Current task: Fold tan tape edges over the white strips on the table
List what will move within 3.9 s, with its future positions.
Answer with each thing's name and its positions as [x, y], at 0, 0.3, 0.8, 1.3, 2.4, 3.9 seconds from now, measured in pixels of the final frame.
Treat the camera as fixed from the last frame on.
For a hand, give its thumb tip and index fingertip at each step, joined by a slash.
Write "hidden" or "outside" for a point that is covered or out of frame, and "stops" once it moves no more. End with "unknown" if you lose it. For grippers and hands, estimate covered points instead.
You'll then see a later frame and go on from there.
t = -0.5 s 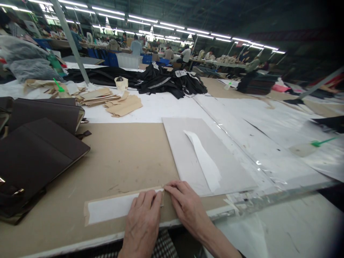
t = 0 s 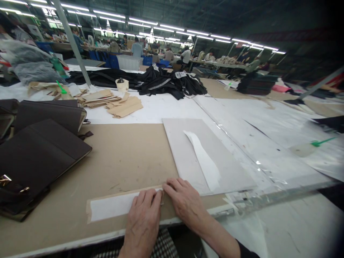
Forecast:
white strip with tan edges: [126, 204] [127, 204] [126, 204] [126, 204] [128, 204] [141, 195]
left hand: [155, 202]/[162, 191] [157, 202]/[162, 195] [156, 202]/[162, 195] [157, 202]/[162, 195] [94, 203]/[89, 202] [106, 206]/[102, 189]
right hand: [171, 193]/[162, 190] [180, 198]/[166, 193] [176, 198]/[163, 192] [177, 194]/[165, 189] [123, 226]/[107, 227] [110, 211]/[107, 211]

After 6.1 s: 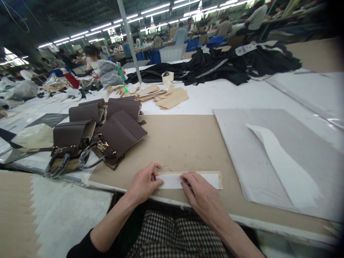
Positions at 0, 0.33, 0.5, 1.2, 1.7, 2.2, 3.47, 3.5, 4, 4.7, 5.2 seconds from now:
left hand: [162, 181]/[162, 169] [160, 181]/[162, 171] [163, 187]/[168, 186] [149, 176]/[151, 172] [157, 175]/[156, 169] [152, 178]/[157, 165] [149, 191]/[159, 183] [148, 191]/[159, 183] [152, 194]/[161, 186] [151, 186]/[160, 181] [150, 188]/[160, 183]
right hand: [185, 182]/[181, 181] [191, 191]/[180, 185] [199, 196]/[185, 188] [168, 192]/[162, 184] [168, 192]/[162, 185] [171, 191]/[163, 186] [175, 193]/[158, 188] [175, 193]/[158, 189] [176, 194]/[161, 187] [171, 193]/[159, 185] [170, 193]/[159, 185]

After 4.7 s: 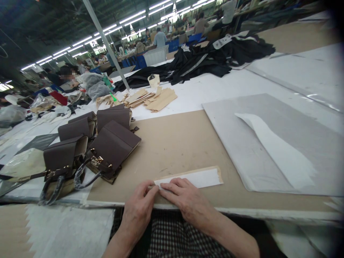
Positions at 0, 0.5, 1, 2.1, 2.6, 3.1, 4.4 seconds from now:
left hand: [151, 195]/[160, 188] [150, 197]/[160, 189] [152, 196]/[160, 188] [151, 189]/[156, 180] [155, 181]/[156, 185] [155, 181]/[155, 184] [155, 199]/[164, 188]

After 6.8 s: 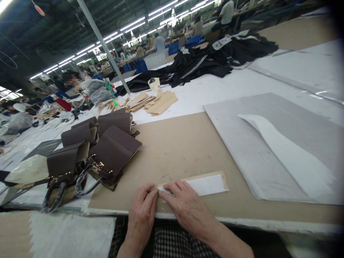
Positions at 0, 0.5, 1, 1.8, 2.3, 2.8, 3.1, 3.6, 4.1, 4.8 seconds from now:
white strip with tan edges: [191, 187] [191, 186] [196, 196] [188, 200] [187, 201] [187, 200] [187, 199] [183, 202] stops
left hand: [154, 197]/[159, 190] [153, 197]/[158, 191] [155, 199]/[152, 186] [153, 201]/[153, 192] [153, 190]/[153, 191] [149, 195]/[155, 193] [148, 204]/[156, 194] [154, 200]/[157, 194] [158, 203]/[167, 191] [157, 204]/[163, 191]
right hand: [170, 200]/[160, 195] [169, 200]/[160, 195] [166, 198]/[165, 188] [164, 197]/[161, 195] [162, 191]/[160, 193] [165, 193]/[158, 193] [170, 199]/[163, 196] [197, 200]/[187, 198] [198, 203]/[191, 198] [198, 203]/[192, 199]

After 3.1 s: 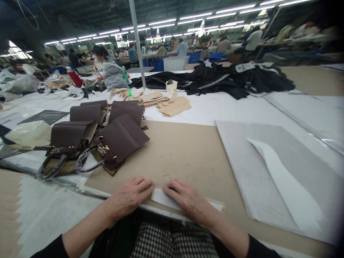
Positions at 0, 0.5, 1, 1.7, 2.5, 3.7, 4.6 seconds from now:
white strip with tan edges: [186, 201] [182, 203] [184, 204] [181, 203] [188, 206] [197, 210] [195, 211]
left hand: [147, 197]/[156, 189] [154, 194]/[158, 189] [157, 198]/[167, 189] [156, 199]/[164, 188] [196, 213]/[207, 202] [223, 211]/[230, 208] [209, 216]/[219, 208]
right hand: [169, 198]/[163, 193] [195, 205]/[186, 200] [196, 207]/[190, 202] [195, 208]/[191, 203] [216, 213]/[215, 210] [244, 233]/[236, 222] [239, 241]/[230, 215]

